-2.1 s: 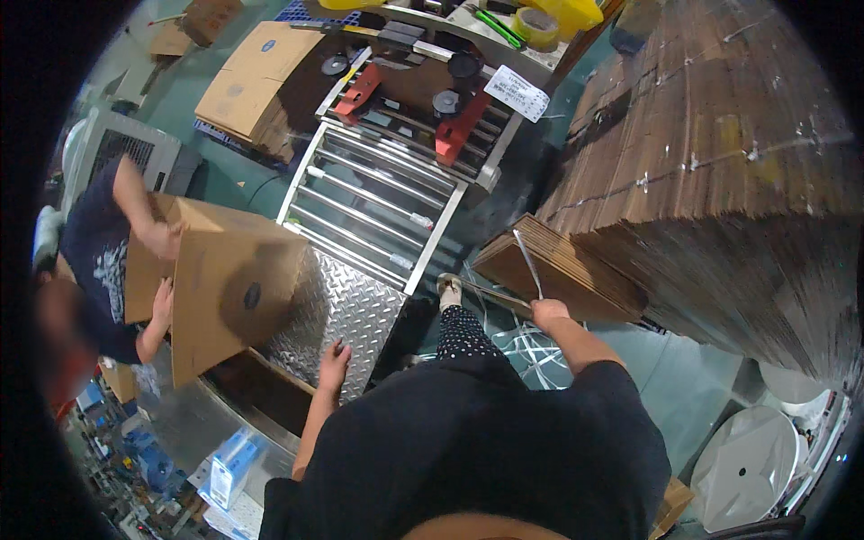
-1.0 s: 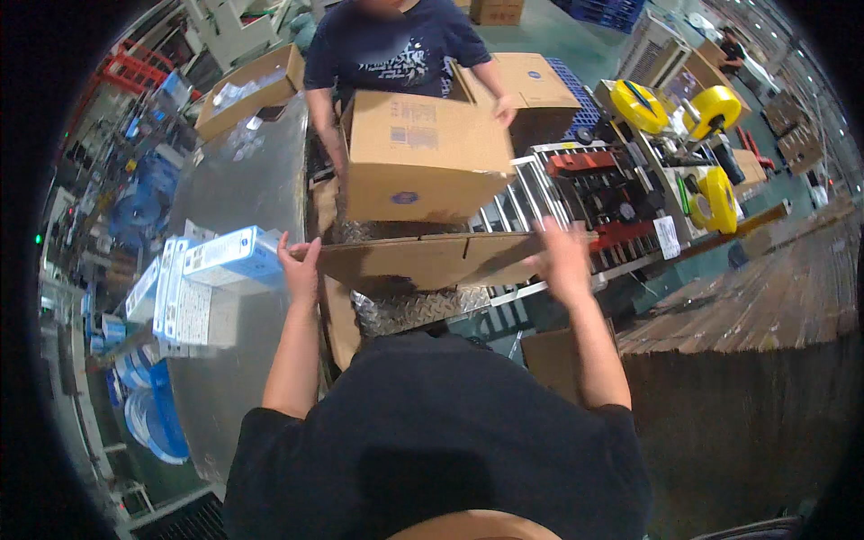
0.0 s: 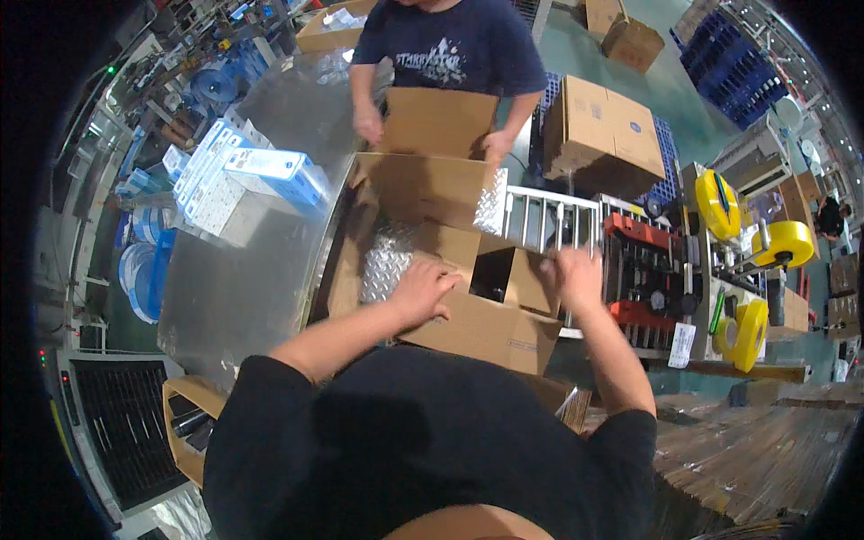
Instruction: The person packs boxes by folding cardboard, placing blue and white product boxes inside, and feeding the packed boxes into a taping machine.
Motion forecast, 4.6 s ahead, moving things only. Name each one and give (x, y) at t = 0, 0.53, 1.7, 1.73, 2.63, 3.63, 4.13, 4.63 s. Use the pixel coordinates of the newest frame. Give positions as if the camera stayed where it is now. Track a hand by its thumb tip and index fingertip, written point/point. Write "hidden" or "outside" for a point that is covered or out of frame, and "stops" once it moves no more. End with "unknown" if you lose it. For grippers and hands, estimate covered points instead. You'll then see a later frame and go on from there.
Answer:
brown cardboard carton: (479, 304) (412, 261) (404, 256) (404, 254) (418, 254) (423, 232) stops
blue and white product pack: hidden hidden (228, 160) (228, 160) (228, 160) (260, 209) (247, 247) (330, 95)
blue and white product pack: hidden hidden (200, 150) (200, 150) (211, 147) (272, 230) (258, 276) (354, 176)
blue and white product pack: hidden hidden (166, 167) (166, 167) (166, 167) (223, 236) (216, 299) (258, 226)
left hand: (446, 314)/(460, 281) (330, 230)/(330, 230) (344, 246)/(341, 251) (345, 244)/(342, 249) (253, 143)/(251, 143) (248, 254)/(247, 249) (220, 305)/(231, 290) (304, 287)/(315, 256)
right hand: (543, 276)/(553, 250) (491, 299)/(495, 297) (410, 334)/(412, 318) (410, 334)/(412, 319) (389, 290)/(399, 289) (297, 245)/(318, 221) (269, 271)/(279, 264) (395, 194)/(386, 148)

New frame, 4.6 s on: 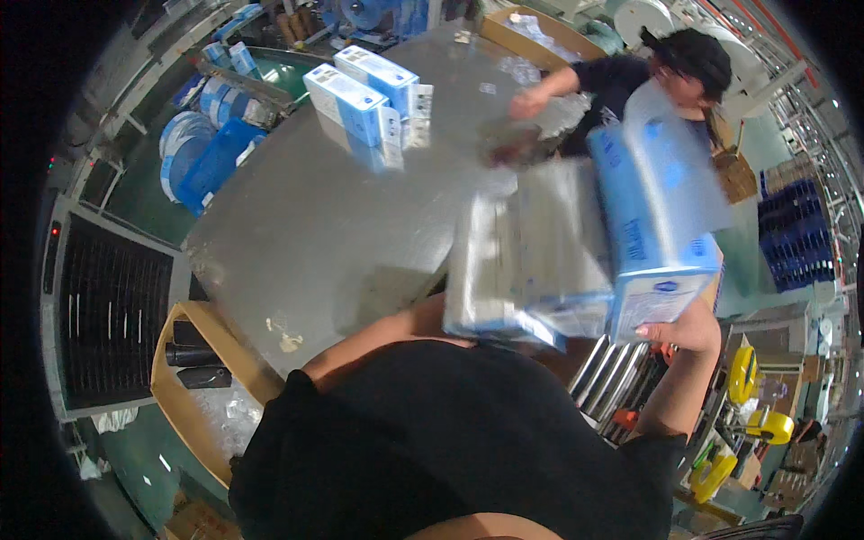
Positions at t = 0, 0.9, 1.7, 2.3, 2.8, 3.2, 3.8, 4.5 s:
blue and white product pack: (655, 223) (554, 302) (550, 293) (542, 301) stops
blue and white product pack: (560, 250) (528, 316) (528, 316) hidden hidden hidden hidden hidden
blue and white product pack: (486, 267) (520, 326) (520, 326) (520, 326) (520, 326) (520, 326) (520, 326) hidden
left hand: (477, 339)/(487, 303) (380, 372)/(365, 359) (382, 381)/(371, 366) (366, 368)/(348, 355) (349, 328)/(321, 324) (349, 330)/(321, 325) (354, 329)/(326, 325) (395, 185)/(384, 164)
right hand: (641, 338)/(634, 277) (523, 299)/(536, 275) (553, 309)/(542, 293) (503, 309)/(504, 288) (538, 380)/(541, 363) (538, 384)/(541, 371) (530, 375)/(532, 365) (505, 362)/(508, 358)

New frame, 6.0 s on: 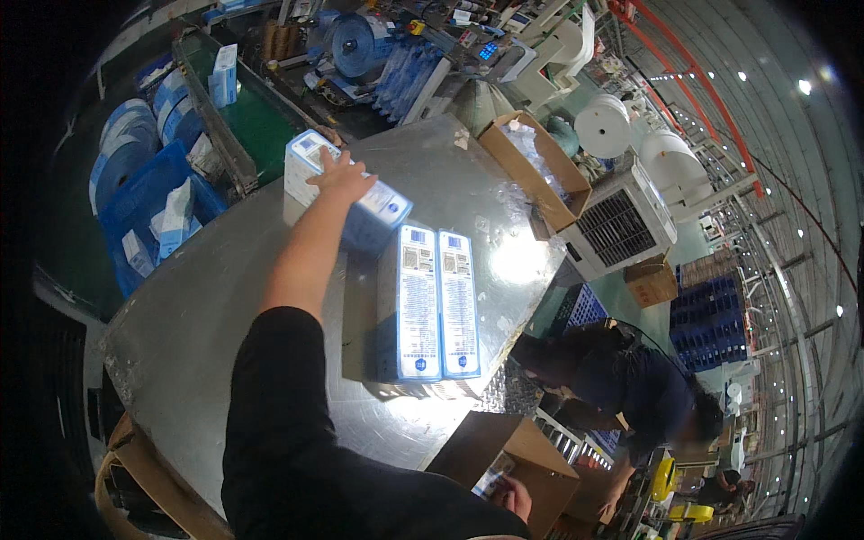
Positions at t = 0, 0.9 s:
blue and white product pack: (458, 304) (410, 435)
blue and white product pack: (412, 304) (361, 434)
blue and white product pack: (346, 190) (325, 494)
left hand: (374, 178)/(361, 172) (308, 451)/(301, 428)
right hand: (505, 491)/(504, 480) (415, 462)/(396, 450)

